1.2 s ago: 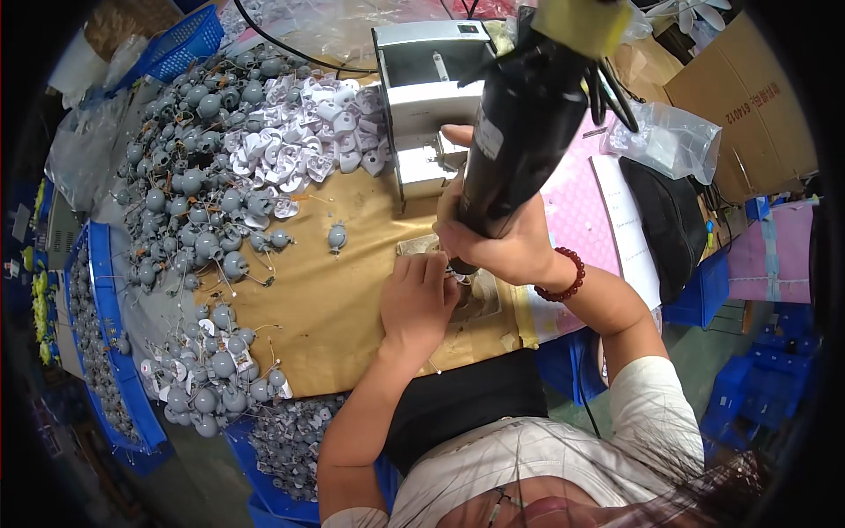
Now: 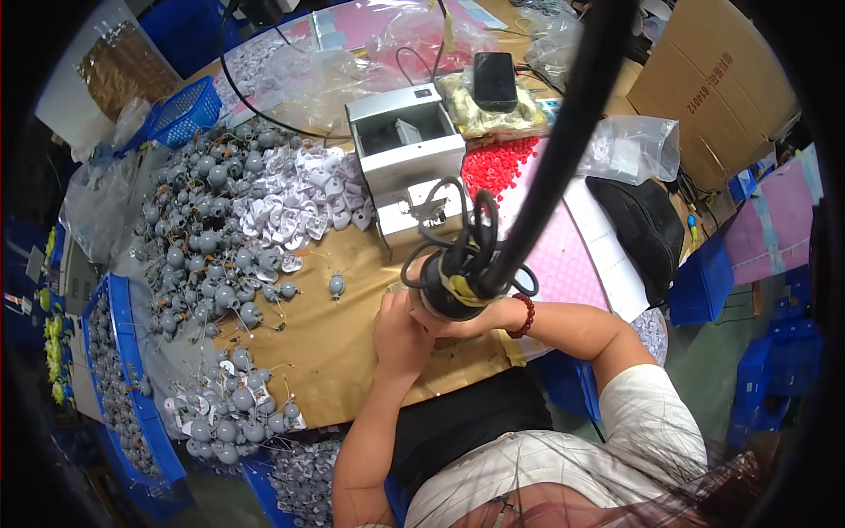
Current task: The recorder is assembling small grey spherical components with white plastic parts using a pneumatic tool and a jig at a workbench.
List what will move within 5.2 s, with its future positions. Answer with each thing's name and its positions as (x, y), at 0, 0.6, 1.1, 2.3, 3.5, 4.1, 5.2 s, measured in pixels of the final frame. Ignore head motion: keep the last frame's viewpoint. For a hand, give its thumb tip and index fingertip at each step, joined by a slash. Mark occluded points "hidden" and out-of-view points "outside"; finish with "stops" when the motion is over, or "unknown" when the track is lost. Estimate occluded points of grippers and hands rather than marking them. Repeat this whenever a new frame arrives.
black powered screwdriver: (456, 284) (507, 156) (484, 157) stops
grey sphere assembly with white part: hidden (430, 295) (433, 303) (270, 393) hidden hidden hidden
white plastic part: hidden hidden hidden hidden (368, 344) (384, 340) (431, 311)
left hand: (428, 312)/(418, 295) (428, 314)/(418, 291) (431, 320)/(422, 303) (267, 406)/(253, 392) (357, 362)/(354, 342) (390, 344)/(389, 327) (278, 259)/(275, 256)
right hand: (418, 319)/(404, 298) (498, 176)/(512, 142) (445, 304)/(436, 286) (496, 219)/(490, 211) (496, 235)/(488, 227) (469, 316)/(465, 309) (437, 322)/(428, 299)

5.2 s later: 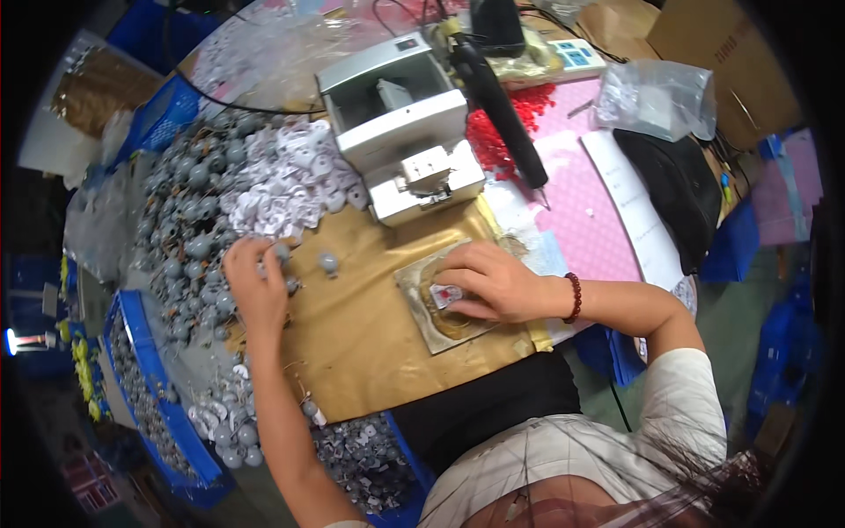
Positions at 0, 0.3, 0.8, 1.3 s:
grey sphere with wires: (268, 264) (383, 378) (464, 411) (436, 356)
left hand: (269, 255)/(265, 252) (381, 345)/(384, 343) (463, 379)/(490, 362) (450, 354)/(441, 332)
right hand: (452, 310)/(439, 287) (421, 341)/(391, 311) (496, 352)/(481, 344) (470, 304)/(452, 291)

